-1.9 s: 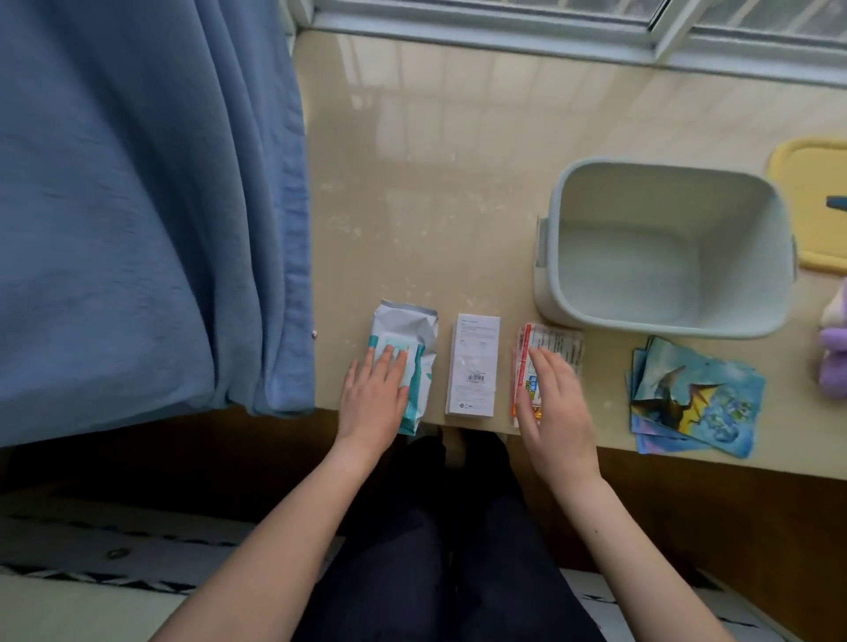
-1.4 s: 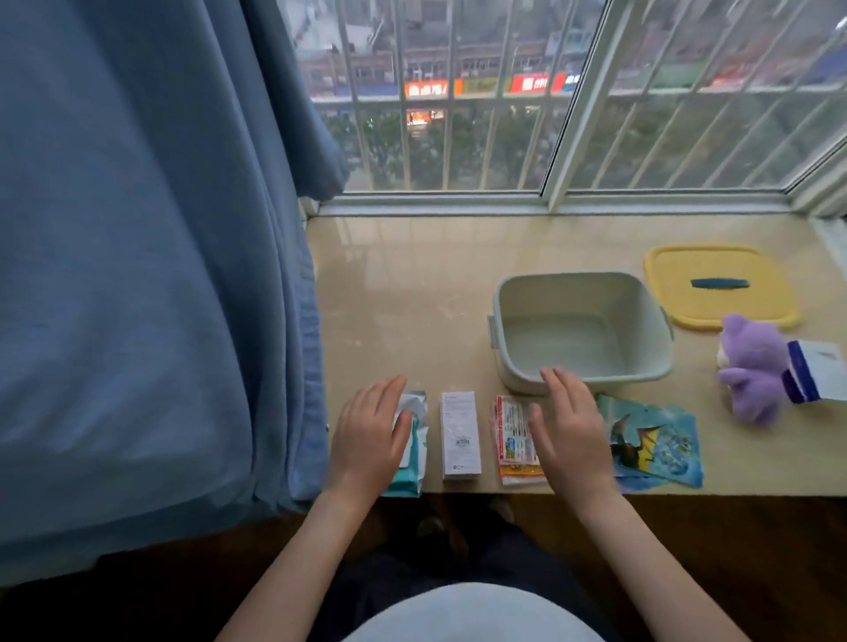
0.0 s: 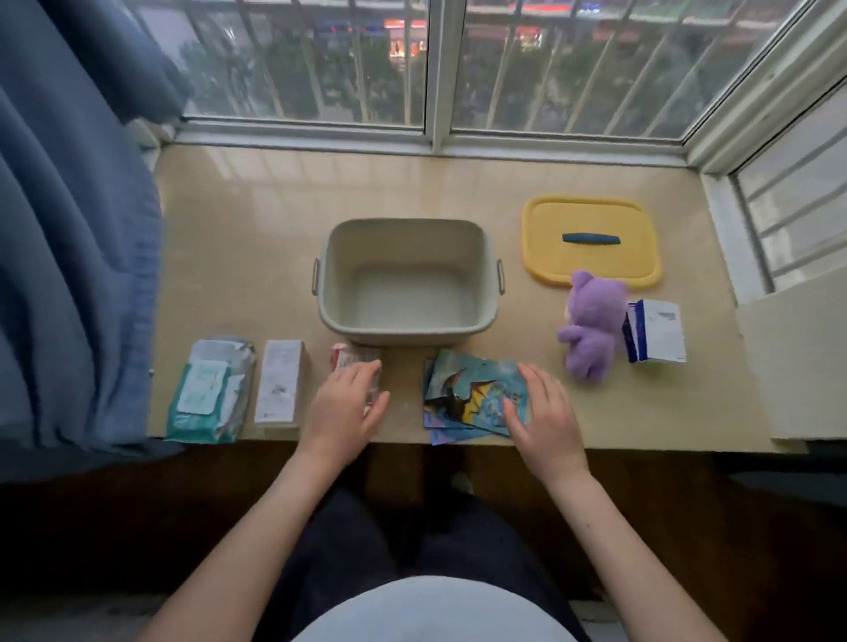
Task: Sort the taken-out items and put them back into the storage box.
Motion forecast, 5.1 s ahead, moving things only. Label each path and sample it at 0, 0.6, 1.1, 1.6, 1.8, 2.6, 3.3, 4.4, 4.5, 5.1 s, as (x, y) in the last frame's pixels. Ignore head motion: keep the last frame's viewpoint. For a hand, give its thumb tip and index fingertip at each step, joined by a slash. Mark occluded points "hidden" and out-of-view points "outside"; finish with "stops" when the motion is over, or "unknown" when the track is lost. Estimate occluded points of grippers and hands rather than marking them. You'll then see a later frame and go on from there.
stack of dinosaur picture booklets: (474, 394) (471, 395) (469, 399) (472, 406) (472, 406) (467, 407) (451, 441) (447, 430) (450, 423) (433, 352)
stack of red and white packets: (349, 360) (349, 360) (349, 360) (349, 360) (349, 360) (349, 360) (349, 360) (349, 360) (349, 360) (357, 384)
left hand: (386, 394)/(377, 372) (453, 426)/(415, 391) (446, 431)/(418, 399) (430, 416)/(413, 400) (439, 429)/(416, 399) (439, 427)/(420, 411) (435, 453)/(419, 442) (413, 434)/(405, 418) (406, 426)/(399, 411) (350, 391)/(335, 377)
right hand: (508, 399)/(522, 373) (498, 384)/(503, 363) (476, 390)/(484, 355) (480, 396)/(495, 367) (473, 387)/(481, 359) (482, 388)/(487, 368) (472, 427)/(479, 409) (471, 436)/(465, 408) (476, 432)/(471, 400) (450, 367)/(453, 335)

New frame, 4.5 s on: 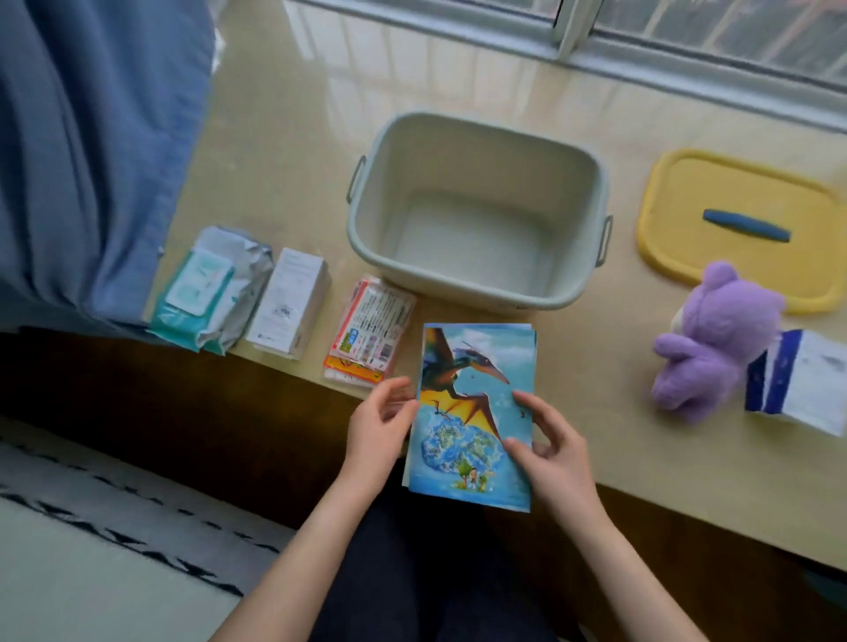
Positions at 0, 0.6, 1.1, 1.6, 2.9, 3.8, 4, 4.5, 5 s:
stack of dinosaur picture booklets: (474, 414) (465, 306) (456, 304) (457, 303) (504, 214) (442, 232) stops
stack of red and white packets: (371, 331) (376, 331) (378, 336) (382, 337) (324, 227) (317, 203) (322, 201) (327, 199) (471, 206)
left hand: (415, 402)/(412, 381) (361, 336)/(350, 315) (362, 338)/(340, 317) (367, 342)/(347, 331) (299, 232)/(284, 189) (298, 203)/(292, 176) (303, 202)/(298, 173) (308, 202)/(303, 174) (457, 212)/(454, 180)
right hand: (505, 442)/(511, 398) (496, 345)/(513, 302) (488, 349)/(506, 309) (489, 346)/(506, 309) (532, 260)/(564, 213) (461, 249)/(473, 232) (458, 263)/(474, 234) (458, 259)/(487, 226) (559, 234)/(605, 202)

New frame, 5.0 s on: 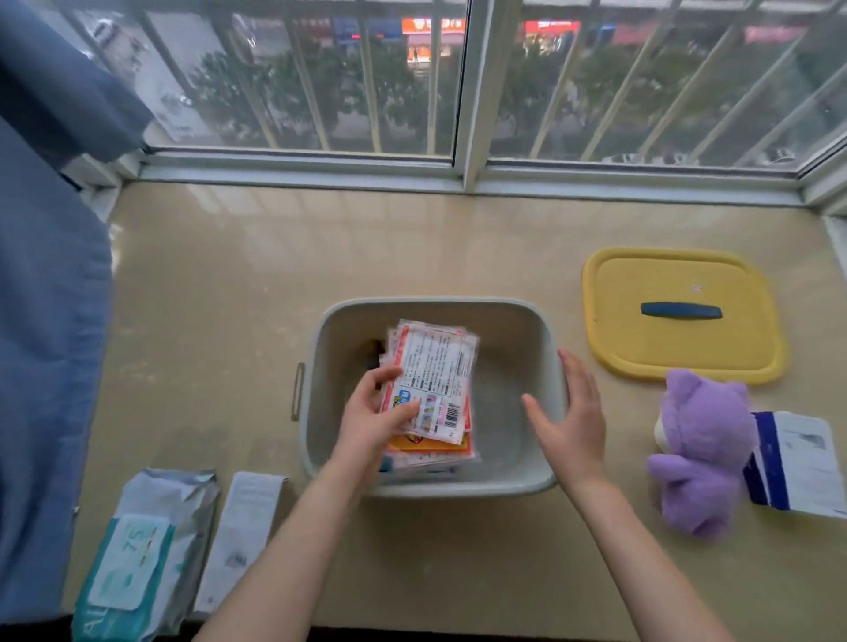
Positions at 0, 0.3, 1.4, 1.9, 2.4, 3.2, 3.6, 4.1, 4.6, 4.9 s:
stack of red and white packets: (430, 393) (463, 393) (483, 394) stops
teal and white wet wipes pack: (143, 556) (143, 556) (143, 556) (143, 556) (143, 556) (143, 556) (143, 556) (143, 556) (150, 556) (120, 559)
left hand: (418, 409)/(405, 374) (455, 408)/(445, 377) (459, 403)/(450, 370) (462, 411)/(455, 381) (440, 406)/(427, 367) outside outside/(7, 628) (76, 588)/(67, 546) (138, 572)/(127, 533) (106, 579)/(88, 544)
right hand: (527, 396)/(561, 355) (527, 398)/(560, 357) (531, 401)/(559, 355) (533, 402)/(561, 357) (566, 398)/(579, 354) (413, 622)/(419, 540) outside/(247, 563) (127, 602)/(165, 539) (144, 593)/(182, 535) (129, 584)/(159, 537)

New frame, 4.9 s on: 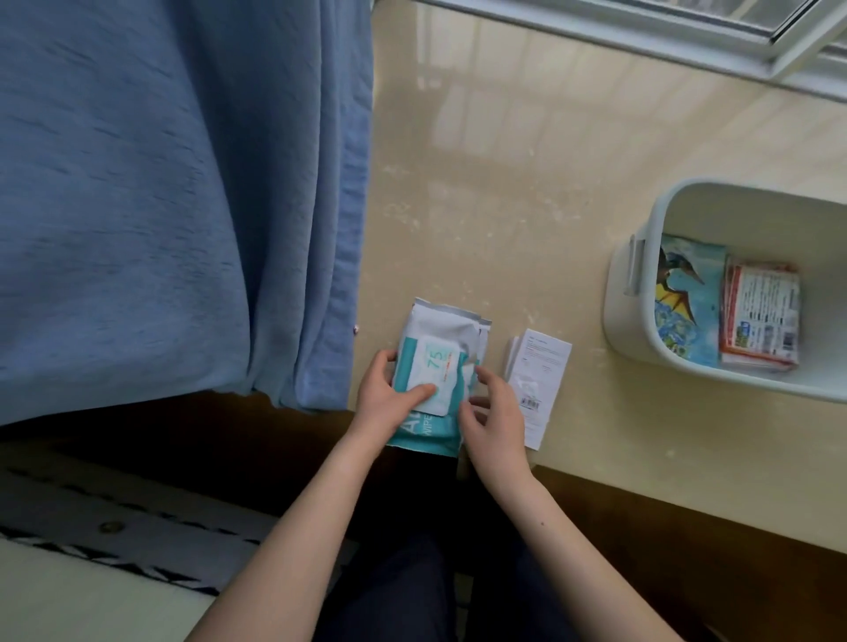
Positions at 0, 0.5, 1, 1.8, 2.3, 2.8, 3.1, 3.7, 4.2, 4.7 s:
teal and white wet wipes pack: (437, 377) (354, 385) (346, 394) (591, 376) (832, 397) outside (805, 312) (765, 312) (737, 310) (737, 310)
teal and white wet wipes pack: hidden (443, 374) (437, 381) outside outside outside outside outside outside (814, 300)
left hand: (433, 389)/(407, 358) (356, 394)/(329, 365) (345, 405)/(316, 376) (596, 405)/(553, 342) outside/(776, 360) outside (823, 315)/(766, 286) (774, 318)/(733, 294) (748, 272)/(742, 220) (665, 293)/(659, 234)
right hand: (461, 398)/(474, 366) (423, 387)/(465, 345) (427, 397)/(449, 336) outside outside outside outside outside outside (819, 315)/(846, 267)

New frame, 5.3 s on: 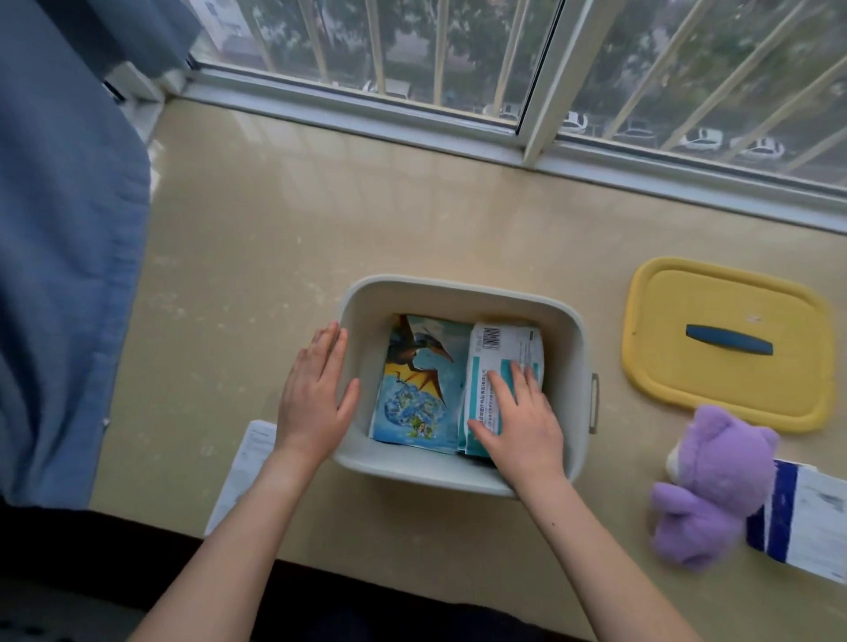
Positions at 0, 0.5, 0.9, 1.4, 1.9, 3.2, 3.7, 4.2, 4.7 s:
small white carton: (242, 473) (242, 473) (242, 473) (242, 473) (242, 473) (130, 505) (131, 504) (84, 507) (152, 444)
small white carton: hidden hidden hidden hidden hidden (246, 480) (245, 479) (209, 489) (396, 487)
left hand: (354, 378)/(340, 332) (353, 379)/(344, 333) (319, 390)/(316, 334) (109, 575)/(123, 503) (197, 523)/(182, 469) (124, 530)/(107, 509) (125, 530)/(106, 510) (76, 538)/(61, 515) (142, 488)/(128, 453)
right hand: (471, 415)/(497, 366) (477, 415)/(508, 366) (507, 414)/(530, 367) (319, 604)/(355, 531) (248, 531)/(272, 485) (248, 511)/(273, 492) (222, 506)/(270, 494) (184, 525)/(240, 490) (358, 532)/(446, 492)

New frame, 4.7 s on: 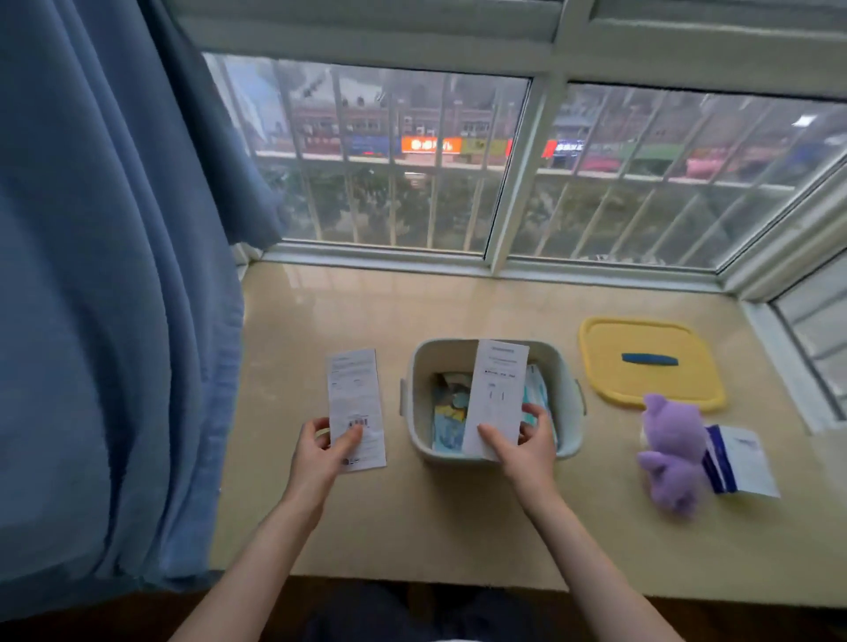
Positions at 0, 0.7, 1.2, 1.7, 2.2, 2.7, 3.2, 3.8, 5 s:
small white carton: (356, 410) (473, 395) (477, 396) hidden hidden hidden (460, 396) hidden hidden
small white carton: (495, 400) (551, 384) (535, 376) (485, 382) (472, 388) (471, 393) (477, 391) (479, 399) (479, 399)
left hand: (360, 428)/(340, 420) (478, 401)/(455, 401) (481, 405)/(462, 403) (431, 378)/(410, 357) (425, 387)/(406, 364) (428, 385)/(407, 363) (429, 385)/(406, 364) (445, 364)/(429, 344) (630, 553)/(615, 502)
right hand: (482, 426)/(518, 403) (544, 406)/(567, 385) (530, 398)/(549, 375) (483, 399)/(501, 381) (470, 404)/(488, 387) (473, 409)/(494, 390) (475, 408)/(484, 388) (512, 376)/(516, 353) (780, 639)/(793, 602)

